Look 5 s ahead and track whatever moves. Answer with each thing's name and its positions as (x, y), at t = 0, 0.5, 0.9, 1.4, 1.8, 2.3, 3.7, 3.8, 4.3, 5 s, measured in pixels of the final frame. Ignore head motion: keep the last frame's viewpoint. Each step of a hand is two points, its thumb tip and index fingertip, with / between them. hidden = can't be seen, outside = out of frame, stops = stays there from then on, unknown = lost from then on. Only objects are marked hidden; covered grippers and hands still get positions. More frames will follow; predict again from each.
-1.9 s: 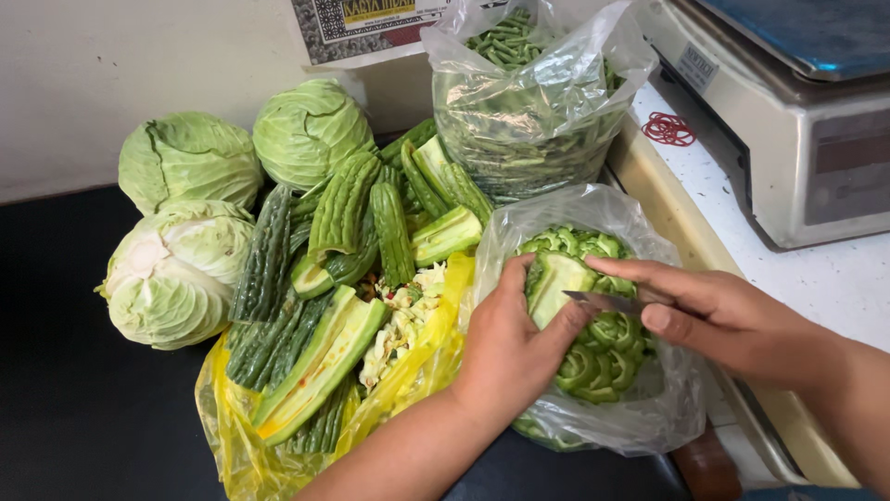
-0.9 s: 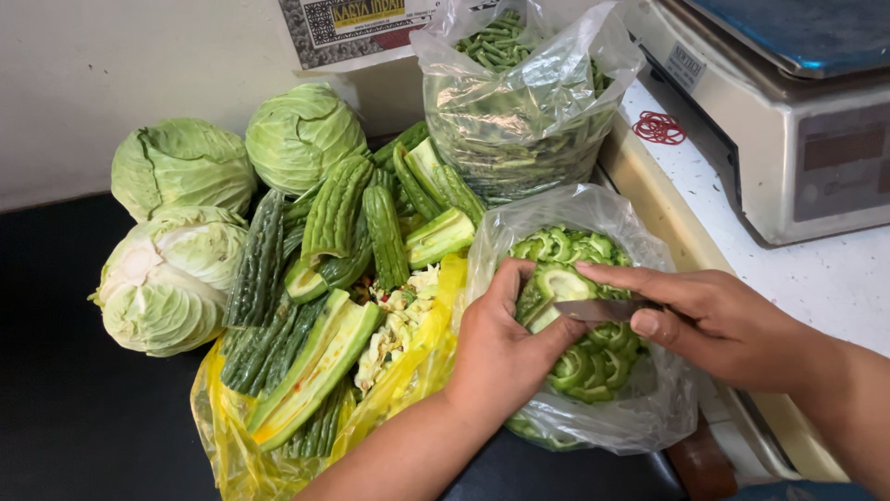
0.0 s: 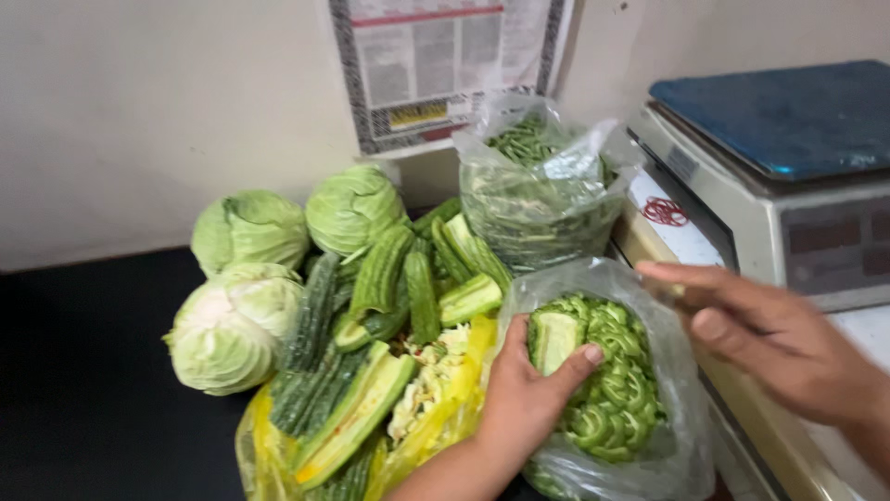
small paring knife: hidden hidden hidden (603, 300) (605, 314) (614, 346) (621, 361) (622, 366) (614, 333) (618, 338)
halved bitter gourd piece: (555, 342) (580, 343) (549, 370) (573, 335) (557, 309) (555, 317) (564, 347) (567, 352) (572, 334) (580, 344)
left hand: (597, 348)/(564, 310) (616, 374)/(570, 314) (588, 391)/(551, 341) (584, 351)/(552, 307) (583, 331)/(559, 299) (574, 335)/(563, 297) (585, 376)/(602, 348) (589, 385)/(604, 357) (608, 365)/(569, 296) (592, 383)/(574, 316)
right hand: (710, 324)/(662, 281) (729, 295)/(692, 269) (698, 342)/(671, 319) (640, 333)/(596, 306) (625, 335)/(591, 288) (626, 359)/(601, 307) (635, 373)/(593, 328) (628, 377)/(600, 334) (637, 346)/(606, 307) (627, 349)/(601, 308)

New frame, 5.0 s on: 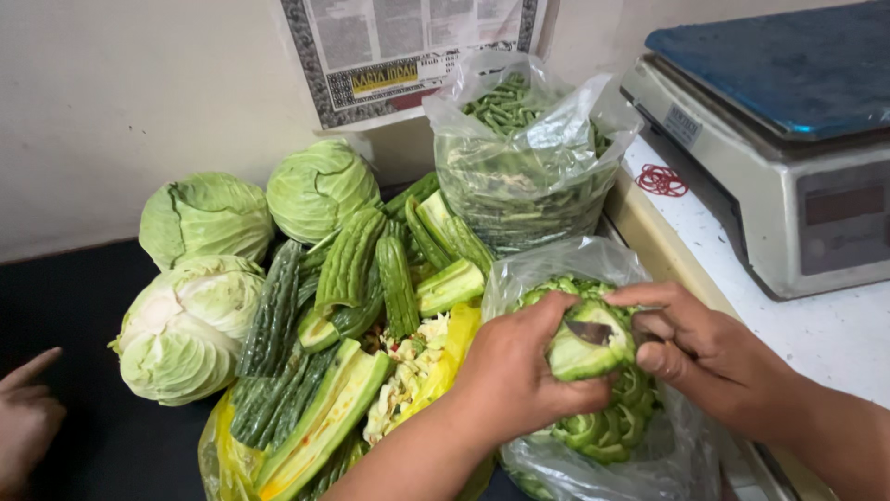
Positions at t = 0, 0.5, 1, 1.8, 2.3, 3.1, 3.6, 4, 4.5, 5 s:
small paring knife: (629, 335) (631, 356) (635, 364) (640, 337) (627, 336) (624, 338) (625, 344) (633, 348) (632, 347) (645, 360)
halved bitter gourd piece: (587, 345) (591, 364) (597, 377) (582, 344) (565, 318) (564, 321) (575, 332) (577, 333) (584, 341) (593, 355)
left hand: (602, 390)/(579, 313) (609, 414)/(608, 364) (589, 415)/(620, 403) (606, 379)/(570, 313) (591, 339)/(549, 284) (585, 344)/(542, 291) (602, 356)/(558, 303) (615, 367)/(563, 303) (622, 382)/(582, 322) (621, 397)/(602, 335)
right hand: (640, 349)/(608, 301) (648, 374)/(601, 312) (643, 377)/(592, 341) (662, 343)/(617, 292) (643, 349)/(598, 290) (639, 352)/(599, 298) (635, 355)/(602, 301) (651, 364)/(611, 298) (653, 368)/(609, 302) (660, 374)/(602, 309)

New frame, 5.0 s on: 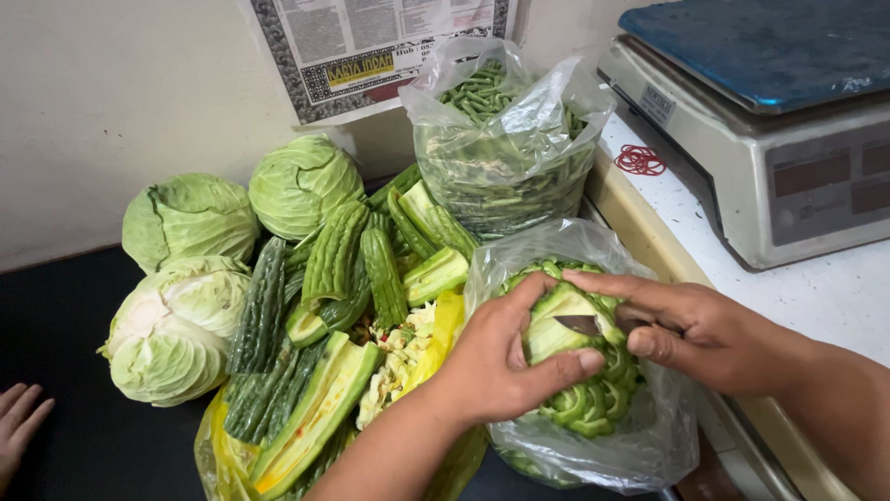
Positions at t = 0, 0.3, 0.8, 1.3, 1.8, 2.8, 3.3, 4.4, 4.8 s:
small paring knife: (617, 327) (608, 329) (605, 338) (593, 344) (611, 305) (587, 320) (587, 320) (601, 322) (603, 337)
halved bitter gourd piece: (565, 326) (576, 344) (573, 352) (572, 372) (555, 314) (551, 311) (553, 310) (568, 332) (578, 345)
left hand: (592, 364)/(574, 306) (602, 385)/(600, 327) (569, 401)/(591, 380) (566, 414)/(587, 413) (592, 338)/(541, 288) (580, 336)/(538, 294) (585, 338)/(536, 298) (605, 374)/(582, 317) (602, 392)/(604, 347)
right hand: (631, 340)/(576, 280) (626, 339)/(573, 304) (622, 354)/(564, 308) (622, 355)/(576, 348) (619, 307)/(573, 276) (602, 328)/(581, 283) (608, 330)/(576, 287) (613, 332)/(573, 294) (626, 350)/(566, 298)

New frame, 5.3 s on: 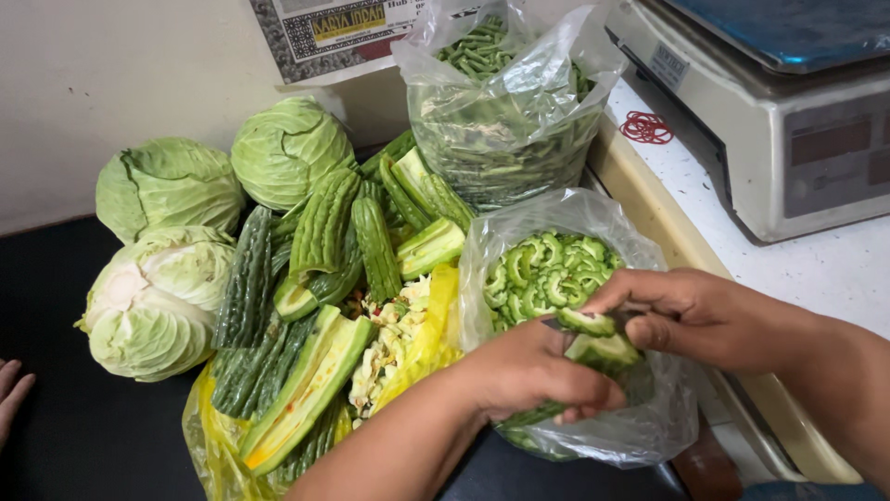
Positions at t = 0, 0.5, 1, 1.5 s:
small paring knife: (609, 323) (622, 275) (616, 286) (608, 287)
halved bitter gourd piece: (595, 354) (551, 277) (547, 273) (553, 277)
left hand: (597, 394)/(611, 386) (596, 292)/(554, 253) (585, 285)/(540, 241) (583, 295)/(539, 254)
right hand: (628, 331)/(577, 319) (647, 284)/(604, 230) (640, 294)/(595, 240) (624, 299)/(581, 252)

